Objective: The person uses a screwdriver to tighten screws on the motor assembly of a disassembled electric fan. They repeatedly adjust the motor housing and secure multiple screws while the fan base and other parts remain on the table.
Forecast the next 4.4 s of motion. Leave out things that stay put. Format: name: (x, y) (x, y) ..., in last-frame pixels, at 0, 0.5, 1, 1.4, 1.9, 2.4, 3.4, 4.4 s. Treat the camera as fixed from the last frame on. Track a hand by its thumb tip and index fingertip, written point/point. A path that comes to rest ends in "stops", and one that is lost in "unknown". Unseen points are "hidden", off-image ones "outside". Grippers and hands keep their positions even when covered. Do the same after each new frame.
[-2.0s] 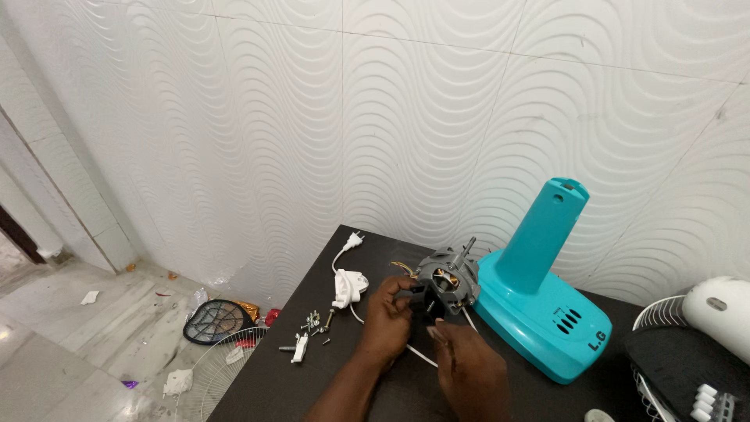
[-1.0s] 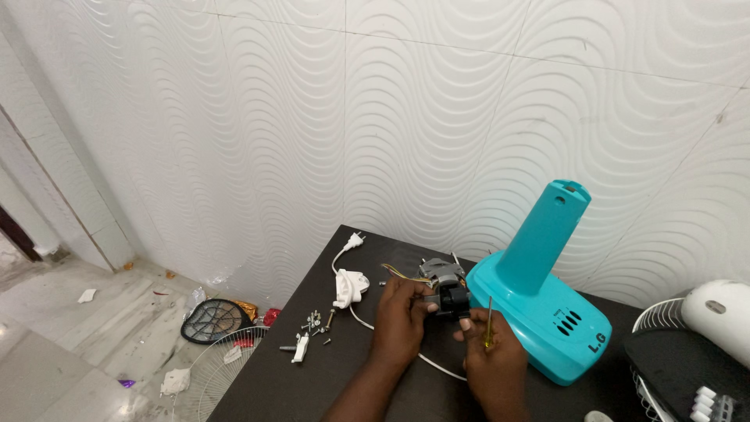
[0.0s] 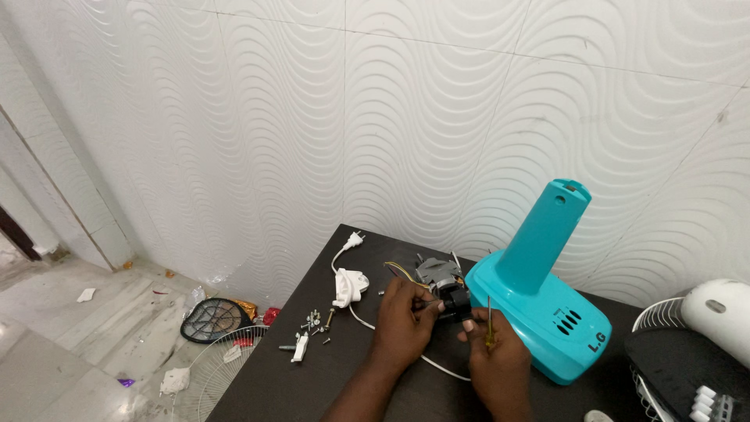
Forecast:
yellow-handled screwdriver: (490, 332) (478, 332) (444, 332) (440, 331) (446, 327) (461, 318) (472, 328) (483, 329)
right hand: (467, 323)/(473, 315) (451, 320)/(454, 310) (444, 339)/(445, 321) (440, 340)/(445, 339) (448, 339)/(452, 327) (448, 330)/(457, 321) (457, 326)/(465, 322) (466, 333)/(473, 326)

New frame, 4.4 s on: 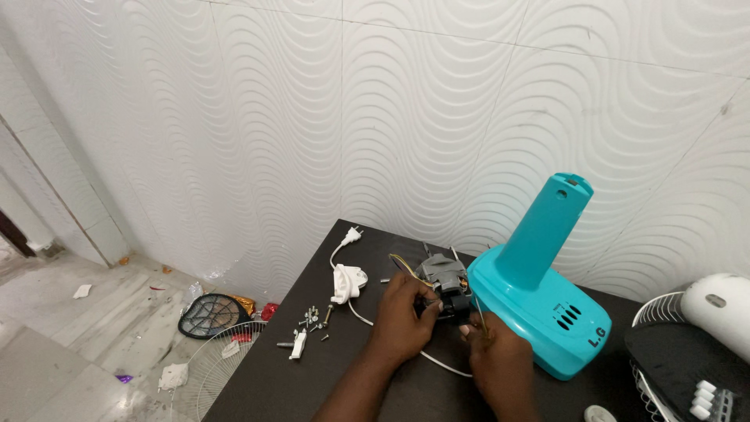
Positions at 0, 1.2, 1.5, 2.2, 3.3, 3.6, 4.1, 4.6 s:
left hand: (437, 307)/(429, 298) (443, 309)/(434, 301) (444, 311)/(434, 301) (442, 312)/(434, 299) (449, 310)/(452, 301) (450, 312)/(453, 304) (450, 312)/(450, 306) (455, 316)/(455, 310)
right hand: (465, 329)/(472, 322) (466, 315)/(473, 309) (461, 313)/(471, 306) (459, 313)/(466, 304) (460, 313)/(464, 306) (461, 314)/(464, 307) (460, 315)/(464, 305) (463, 320)/(467, 312)

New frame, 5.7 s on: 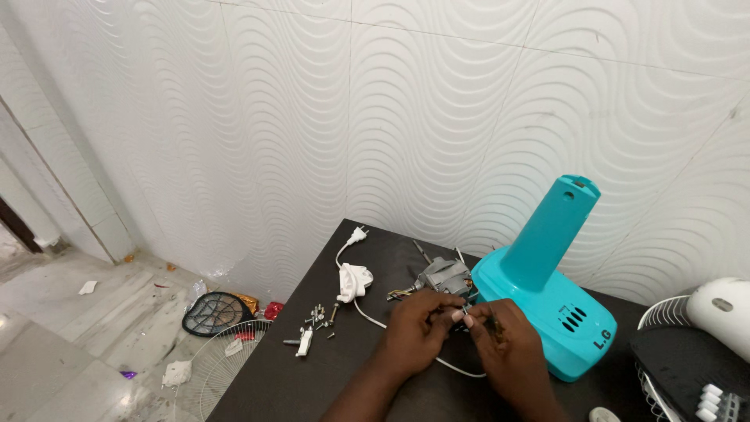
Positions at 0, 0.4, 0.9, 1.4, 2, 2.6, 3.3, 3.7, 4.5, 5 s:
yellow-handled screwdriver: (493, 326) (470, 336) (444, 338) (443, 339) (442, 340) (437, 347) (436, 346) (436, 346) (438, 348) (457, 340)
left hand: (458, 313)/(460, 303) (443, 314)/(439, 311) (336, 307)/(340, 297) (329, 317)/(330, 309) (311, 290)/(315, 285) (306, 293)/(308, 287) (318, 310)/(311, 306) (316, 309)/(313, 306) (318, 297)/(318, 297) (424, 316)/(427, 323)
right hand: (468, 321)/(477, 317) (448, 326)/(454, 316) (423, 334)/(426, 324) (423, 334)/(427, 324) (422, 336)/(425, 326) (416, 346)/(416, 333) (415, 344)/(417, 337) (414, 345)/(417, 335) (415, 346)/(416, 335) (432, 330)/(437, 319)

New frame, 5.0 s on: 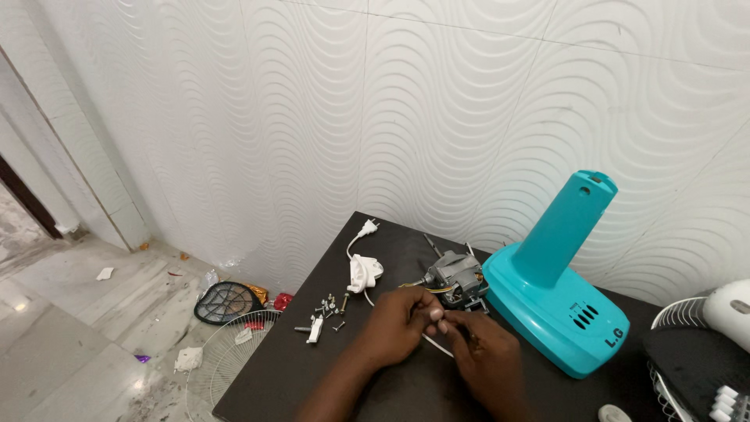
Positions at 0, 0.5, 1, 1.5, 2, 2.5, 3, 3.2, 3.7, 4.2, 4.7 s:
yellow-handled screwdriver: (468, 335) (500, 325) (511, 316) (500, 318) (499, 315) (504, 316) (509, 316) (510, 319) (511, 319) (510, 319) (503, 319)
left hand: (435, 311)/(438, 318) (456, 301)/(456, 300) (470, 311)/(464, 307) (468, 303)/(459, 298) (468, 320)/(456, 293) (476, 339)/(450, 306) (476, 333)/(450, 304) (478, 334)/(449, 305) (475, 338)/(451, 311) (475, 335)/(451, 309) (474, 325)/(448, 301)
right hand: (443, 325)/(448, 314) (475, 309)/(484, 303) (487, 305)/(494, 299) (481, 310)/(489, 296) (481, 308)/(488, 301) (483, 307)/(490, 306) (487, 302)/(494, 301) (491, 301)/(497, 303) (492, 301)/(499, 303) (490, 303)/(499, 303) (484, 306)/(492, 299)

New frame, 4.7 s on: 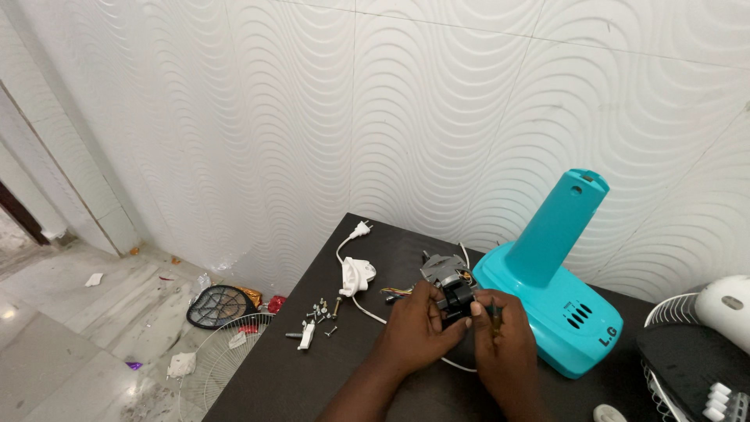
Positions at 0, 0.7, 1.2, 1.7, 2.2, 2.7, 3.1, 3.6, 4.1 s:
grey fan motor assembly with black bracket: (448, 282) (451, 285) (453, 279) (456, 280) (458, 281) (455, 280) (451, 281) (440, 274) (434, 268)
yellow-handled screwdriver: (495, 318) (494, 315) (474, 308) (474, 306) (487, 312) (506, 311) (505, 310) (494, 314) (484, 318)
left hand: (465, 324)/(439, 300) (465, 333)/(443, 307) (466, 334)/(448, 294) (467, 337)/(453, 292) (466, 340)/(450, 301) (468, 336)/(447, 300) (469, 332)/(443, 302) (459, 321)/(435, 294) (457, 316)/(431, 288)
right hand: (475, 305)/(483, 298) (474, 308)/(483, 299) (466, 312)/(476, 299) (472, 314)/(481, 304) (470, 314)/(478, 299) (468, 305)/(490, 298) (487, 311)/(493, 290) (480, 311)/(485, 272) (472, 319)/(479, 304)

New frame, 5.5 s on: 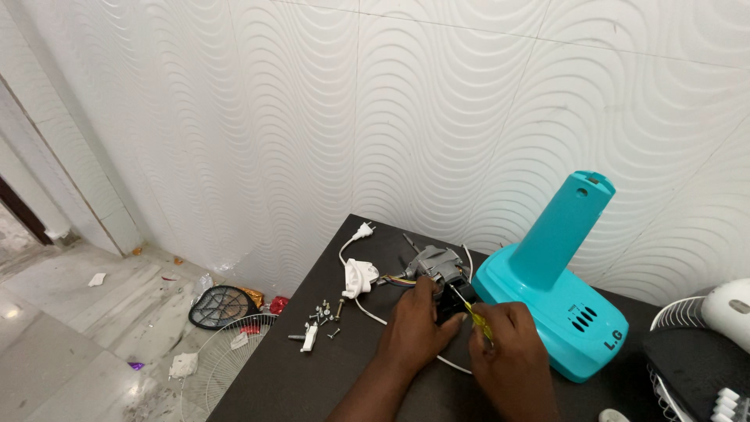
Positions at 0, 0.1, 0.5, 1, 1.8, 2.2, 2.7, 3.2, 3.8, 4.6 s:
right hand: (474, 328)/(476, 306) (472, 325)/(475, 304) (471, 324)/(481, 308) (474, 322)/(482, 308) (474, 325)/(492, 312) (471, 321)/(491, 312) (475, 324)/(488, 316) (474, 320)/(489, 315) (465, 320)/(487, 319) (469, 318)/(480, 318)

